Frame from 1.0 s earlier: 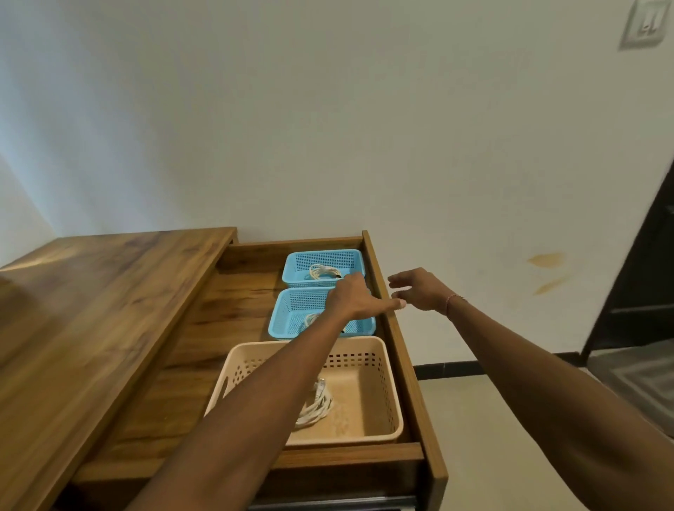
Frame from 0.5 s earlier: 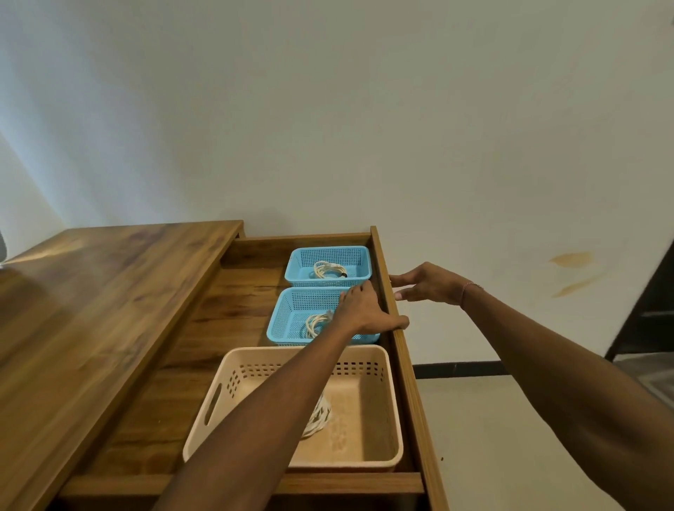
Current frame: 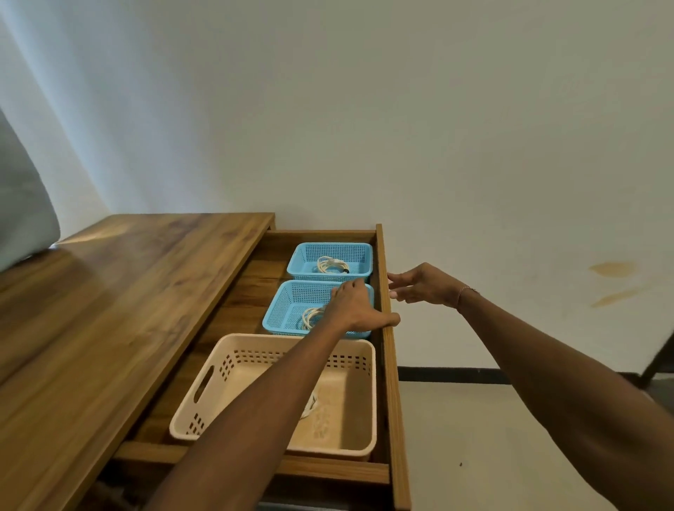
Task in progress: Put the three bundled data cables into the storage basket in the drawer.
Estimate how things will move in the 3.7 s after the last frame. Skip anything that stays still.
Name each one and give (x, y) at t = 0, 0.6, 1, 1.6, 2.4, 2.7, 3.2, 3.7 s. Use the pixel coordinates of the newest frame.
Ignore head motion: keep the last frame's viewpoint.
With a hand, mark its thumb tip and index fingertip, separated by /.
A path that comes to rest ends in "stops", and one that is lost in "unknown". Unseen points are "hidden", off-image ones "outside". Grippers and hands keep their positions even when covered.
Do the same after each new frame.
wooden desk drawer: (305, 353) (268, 344) (255, 341) (234, 335) (225, 334) (223, 327) (224, 324) (225, 319)
left hand: (395, 319)/(363, 284) (336, 320)/(306, 283) (312, 326)/(287, 282) (280, 315)/(232, 279) (248, 329)/(187, 290) (239, 326)/(185, 294) (221, 320)/(185, 298) (219, 320)/(185, 300)
right hand: (391, 294)/(388, 286) (331, 300)/(334, 252) (314, 307)/(258, 249) (274, 318)/(211, 265) (241, 329)/(192, 279) (232, 330)/(193, 280) (220, 327)/(192, 280) (217, 324)/(193, 280)

